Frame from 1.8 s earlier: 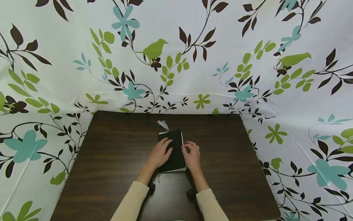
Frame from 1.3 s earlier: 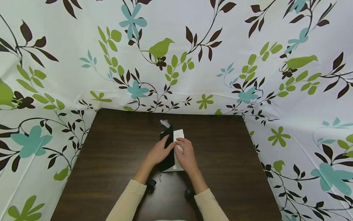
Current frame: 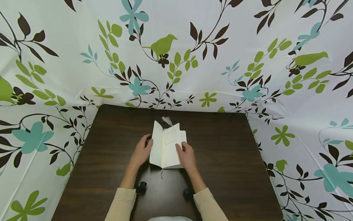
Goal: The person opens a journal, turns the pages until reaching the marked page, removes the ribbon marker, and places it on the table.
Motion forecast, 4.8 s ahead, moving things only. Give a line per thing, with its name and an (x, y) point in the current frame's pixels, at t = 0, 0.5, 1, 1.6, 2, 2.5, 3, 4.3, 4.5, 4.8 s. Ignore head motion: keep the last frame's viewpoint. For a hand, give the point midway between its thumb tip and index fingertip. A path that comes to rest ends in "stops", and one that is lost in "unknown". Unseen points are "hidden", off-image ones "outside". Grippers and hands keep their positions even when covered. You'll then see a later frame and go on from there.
left hand: (149, 138) (141, 137) (144, 139) (142, 140) (142, 140) (142, 139) (143, 139) (140, 144) stops
right hand: (177, 150) (154, 155) (157, 155) (165, 162) (166, 162) (166, 162) (169, 162) (162, 159) (166, 161) (167, 163)

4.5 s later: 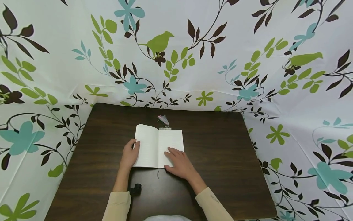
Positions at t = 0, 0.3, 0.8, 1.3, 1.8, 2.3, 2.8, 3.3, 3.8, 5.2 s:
right hand: (162, 160) (163, 163) (164, 163) (168, 167) (172, 154) (162, 146) (152, 153) (162, 154) (163, 163) (165, 163)

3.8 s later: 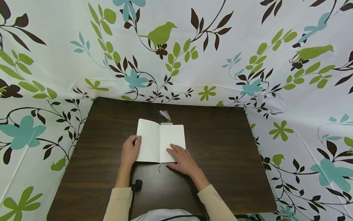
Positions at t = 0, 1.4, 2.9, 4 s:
right hand: (165, 158) (167, 158) (171, 147) (152, 161)

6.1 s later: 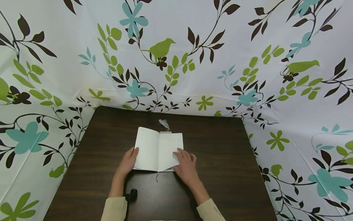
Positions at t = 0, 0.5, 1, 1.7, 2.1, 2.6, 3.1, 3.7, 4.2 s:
cream bookmark with pink tassel: hidden hidden (165, 149) (165, 149) (164, 152) (164, 153) (164, 153) (187, 142) (191, 145)
right hand: (172, 162) (168, 156) (152, 164) (148, 167) (164, 155) (168, 151) (167, 151) (191, 142) (196, 144)

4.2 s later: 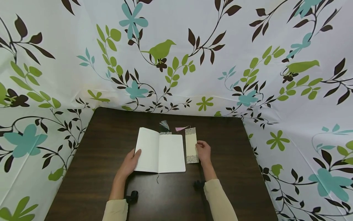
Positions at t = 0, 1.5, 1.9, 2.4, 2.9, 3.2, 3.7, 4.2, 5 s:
right hand: (196, 145) (162, 167) (162, 169) (168, 173) (169, 171) (174, 161) (163, 157) (150, 167) (159, 166)

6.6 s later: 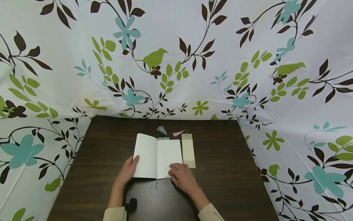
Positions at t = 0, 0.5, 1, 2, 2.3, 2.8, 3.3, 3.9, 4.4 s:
right hand: (167, 176) (172, 159) (150, 170) (159, 173) (161, 173) (165, 178) (168, 176) (167, 159) (148, 170)

